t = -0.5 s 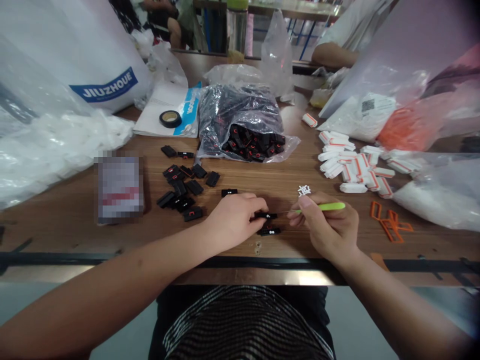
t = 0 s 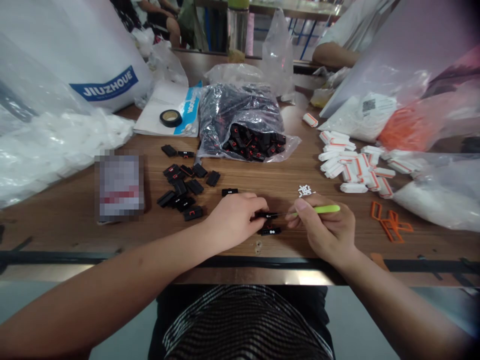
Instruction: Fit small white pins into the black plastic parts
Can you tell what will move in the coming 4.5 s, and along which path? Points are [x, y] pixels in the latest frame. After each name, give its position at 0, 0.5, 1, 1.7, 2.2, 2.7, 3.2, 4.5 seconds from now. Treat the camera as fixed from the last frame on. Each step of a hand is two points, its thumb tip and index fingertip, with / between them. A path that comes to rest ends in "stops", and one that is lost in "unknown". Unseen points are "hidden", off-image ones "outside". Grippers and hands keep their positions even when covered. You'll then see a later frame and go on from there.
green-handled pick tool: [323, 209] [318, 207] [350, 212] [339, 231] [337, 229] [333, 235] [336, 235] [332, 229]
left hand: [261, 219]/[268, 215] [262, 219]/[269, 214] [265, 226]/[268, 215] [270, 236]/[270, 232] stops
right hand: [296, 205]/[291, 216] [293, 204]/[288, 216] [315, 207]/[307, 221] [309, 222]/[303, 235] [309, 222]/[302, 233] [303, 229]/[300, 242] [308, 226]/[301, 239] [305, 224]/[298, 235]

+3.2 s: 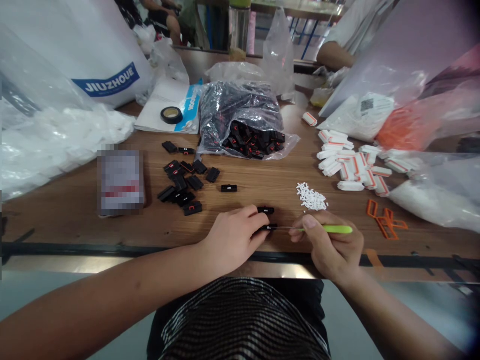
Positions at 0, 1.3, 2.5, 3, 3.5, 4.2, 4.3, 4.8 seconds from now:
green-handled pick tool: [331, 229] [330, 224] [373, 229] hidden hidden hidden hidden hidden
black plastic part: hidden hidden hidden hidden [260, 169] [260, 194] [263, 205] [264, 220]
left hand: [265, 231]/[266, 229] [267, 232]/[267, 229] [258, 198]/[264, 198] [224, 185]/[229, 183] [230, 185]/[234, 184] [260, 201]/[266, 193] [260, 210]/[267, 205] [264, 231]/[269, 221]
right hand: [304, 221]/[297, 233] [301, 219]/[295, 230] [348, 225]/[353, 209] [242, 138]/[239, 126] [257, 153]/[248, 147] [328, 200]/[324, 201] [331, 204]/[327, 206] [331, 205]/[328, 210]

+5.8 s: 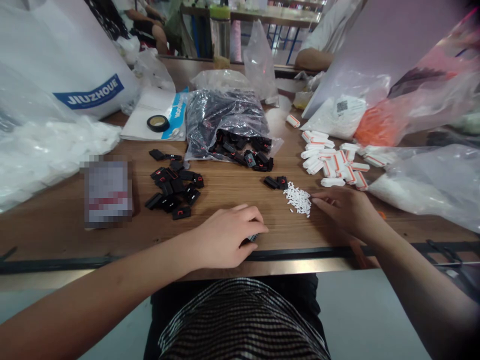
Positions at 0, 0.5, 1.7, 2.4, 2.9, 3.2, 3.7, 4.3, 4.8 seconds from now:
black plastic part: [251, 236] [248, 225] [249, 225] [254, 224] stops
small white pin: hidden [313, 199] [255, 222] [258, 224] stops
left hand: [257, 244]/[269, 233] [250, 231]/[249, 225] [250, 228]/[254, 226] stops
right hand: [315, 200]/[310, 200] [315, 200]/[313, 203] [260, 224]/[259, 227] [299, 209]/[293, 208] [312, 202]/[311, 205] [316, 202]/[314, 207] [315, 200]/[313, 202] [319, 198]/[317, 201] [316, 199]/[316, 204]

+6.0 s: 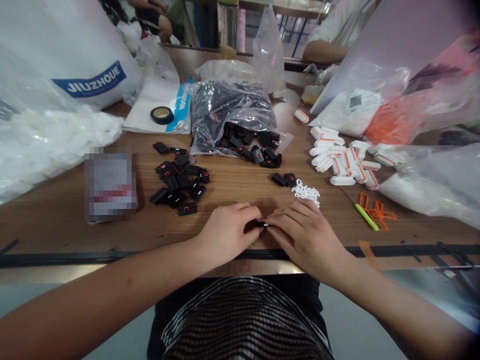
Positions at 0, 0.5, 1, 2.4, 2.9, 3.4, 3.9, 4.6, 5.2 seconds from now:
black plastic part: [279, 179] [280, 180] [265, 195] [256, 209] [259, 210] [255, 211] [253, 210] [260, 211] [262, 211]
small white pin: hidden hidden hidden [319, 195] [306, 197] [264, 210] stops
left hand: [259, 227]/[261, 226] [258, 228]/[260, 227] [258, 216]/[257, 216] [254, 213]/[261, 208] [258, 214]/[263, 208] [256, 215]/[262, 211] [256, 216]/[255, 211] stops
right hand: [272, 228]/[265, 226] [286, 191]/[282, 188] [268, 196]/[266, 196] [321, 197]/[322, 199] [308, 199]/[308, 202] [269, 211]/[269, 213] [267, 211]/[270, 219] [325, 192]/[327, 198] [311, 195]/[313, 199]

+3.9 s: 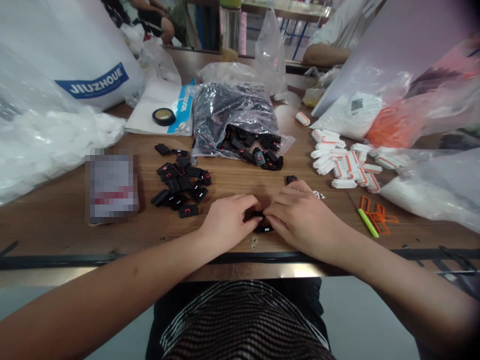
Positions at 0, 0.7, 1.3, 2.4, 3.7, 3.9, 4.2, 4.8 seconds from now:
black plastic part: [291, 179] [291, 179] [291, 179] [291, 179] [291, 179] [291, 179] [289, 181] [255, 193]
small white pin: hidden hidden [314, 196] [265, 213] stops
left hand: [258, 218]/[257, 214] [259, 218]/[258, 216] [260, 218]/[259, 215] [259, 219]/[258, 215] [259, 218]/[259, 216] [259, 219]/[259, 216] [253, 220]/[261, 211] [255, 200]/[258, 190]
right hand: [269, 214]/[272, 222] [328, 196]/[329, 201] [313, 198]/[315, 202] [267, 212]/[265, 218] [296, 190]/[289, 189] [303, 180]/[297, 172] [289, 186]/[278, 175] [288, 183]/[277, 166]

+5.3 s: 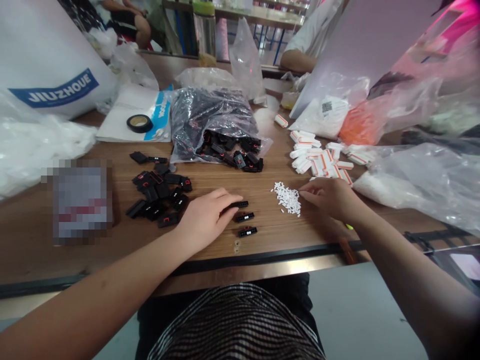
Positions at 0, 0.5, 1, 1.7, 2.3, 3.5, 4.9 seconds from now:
small white pin: hidden hidden [285, 190] [240, 205] [242, 206] [242, 206] hidden
right hand: [303, 194]/[302, 196] [305, 192]/[303, 192] [286, 193]/[287, 197] [243, 205]/[244, 207] [263, 196]/[256, 197] [253, 201]/[254, 206] [245, 208]/[239, 210]

